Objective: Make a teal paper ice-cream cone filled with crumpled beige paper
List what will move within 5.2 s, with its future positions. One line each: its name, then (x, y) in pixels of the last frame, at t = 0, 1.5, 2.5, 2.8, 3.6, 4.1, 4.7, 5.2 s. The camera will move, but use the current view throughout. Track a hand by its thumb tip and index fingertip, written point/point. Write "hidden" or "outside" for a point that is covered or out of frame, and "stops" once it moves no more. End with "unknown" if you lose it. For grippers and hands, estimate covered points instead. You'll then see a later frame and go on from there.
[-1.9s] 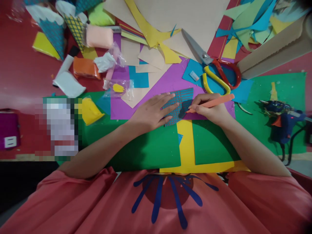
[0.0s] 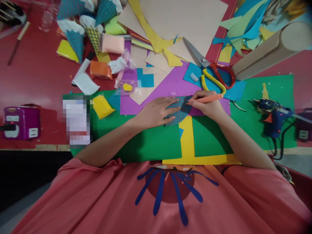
teal paper with orange grid pattern: (176, 109) (176, 109) (176, 115) (175, 115) (175, 115) (174, 108) stops
right hand: (189, 100)/(192, 104) (188, 107)/(193, 111) (187, 99)/(188, 102) (187, 100)/(187, 103) (189, 100)/(192, 105) (185, 100)/(187, 102) (185, 103)/(190, 106) (188, 104)/(191, 107)

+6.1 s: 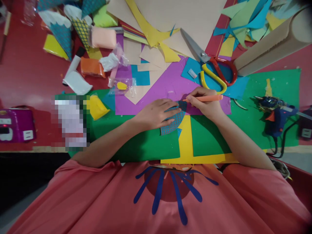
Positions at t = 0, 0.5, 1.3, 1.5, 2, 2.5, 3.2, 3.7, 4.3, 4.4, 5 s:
right hand: (185, 97)/(189, 102) (186, 100)/(190, 104) (184, 98)/(187, 101) (183, 99)/(187, 102) (185, 102)/(189, 107) (188, 95)/(190, 100) (186, 97)/(188, 101) (186, 96)/(188, 101) (186, 100)/(189, 105) (186, 101)/(190, 106) (190, 92)/(191, 99)

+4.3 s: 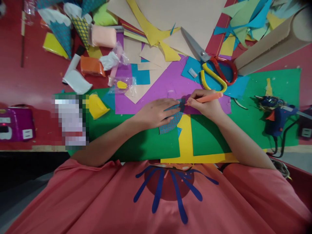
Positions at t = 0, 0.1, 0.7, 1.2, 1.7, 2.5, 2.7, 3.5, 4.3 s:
teal paper with orange grid pattern: (170, 115) (170, 115) (170, 115) (170, 115) (170, 115) (169, 104) (169, 103) (170, 91) (169, 88)
orange marker: (205, 99) (205, 99) (209, 96) (206, 96) (205, 97) (211, 82) (199, 77) (199, 77) (208, 98)
clear marker cap: (193, 73) (193, 73) (193, 73) (193, 73) (193, 73) (193, 73) (193, 73) (191, 75) (171, 104)
left hand: (173, 117)/(179, 110) (173, 117)/(179, 110) (173, 117)/(180, 109) (172, 117)/(180, 109) (172, 117)/(180, 110) (167, 102)/(171, 88) (165, 101)/(168, 96) (169, 104)/(171, 92) (171, 107)/(169, 101)
right hand: (187, 100)/(189, 104) (186, 100)/(190, 105) (191, 92)/(191, 98) (188, 94)/(189, 101) (188, 97)/(190, 103) (195, 76)/(191, 73) (190, 79)/(185, 70) (192, 79)/(193, 68) (208, 87)/(189, 95)

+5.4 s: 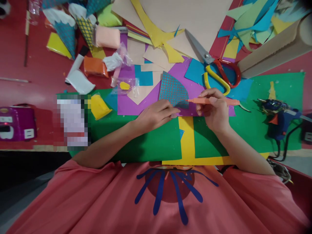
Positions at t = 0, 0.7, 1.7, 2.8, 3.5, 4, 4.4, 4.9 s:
teal paper with orange grid pattern: (172, 90) (172, 90) (172, 90) (186, 105) (179, 103) (177, 98) stops
orange marker: (214, 101) (200, 110) (195, 102) (179, 92) stops
clear marker cap: (175, 114) (173, 112) (171, 103) hidden hidden hidden hidden hidden
left hand: (175, 116)/(178, 113) (175, 114)/(179, 106) (173, 105)/(173, 97) (174, 108)/(168, 109) (175, 101)/(169, 99) (168, 92)/(167, 93) (166, 91)/(167, 91) (167, 96)/(172, 90)
right hand: (207, 94)/(201, 98) (191, 110)/(189, 108) (189, 109)/(188, 103) (199, 98)/(197, 98) (186, 105)/(188, 96) (186, 108)/(180, 98) (181, 118)/(180, 117) (188, 106)/(188, 109)

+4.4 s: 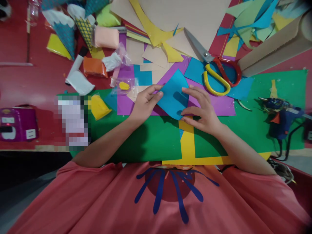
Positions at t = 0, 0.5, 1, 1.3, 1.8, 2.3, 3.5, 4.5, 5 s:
teal paper with orange grid pattern: (174, 96) (176, 95) (179, 99) (178, 97) (174, 103) (178, 101) (180, 104) (181, 100) (182, 108)
left hand: (165, 90)/(166, 90) (167, 96)/(171, 89) (170, 103)/(176, 96) (170, 102)/(173, 91) (168, 101)/(174, 93) (168, 104)/(179, 93) (173, 105)/(174, 92) (168, 107)/(172, 110) (170, 104)/(173, 100)
right hand: (181, 118)/(179, 116) (187, 106)/(187, 108) (188, 101)/(191, 106) (185, 106)/(189, 110) (182, 114)/(183, 117) (188, 102)/(194, 106) (185, 105)/(191, 105) (193, 106)/(190, 107) (192, 102)/(194, 102)

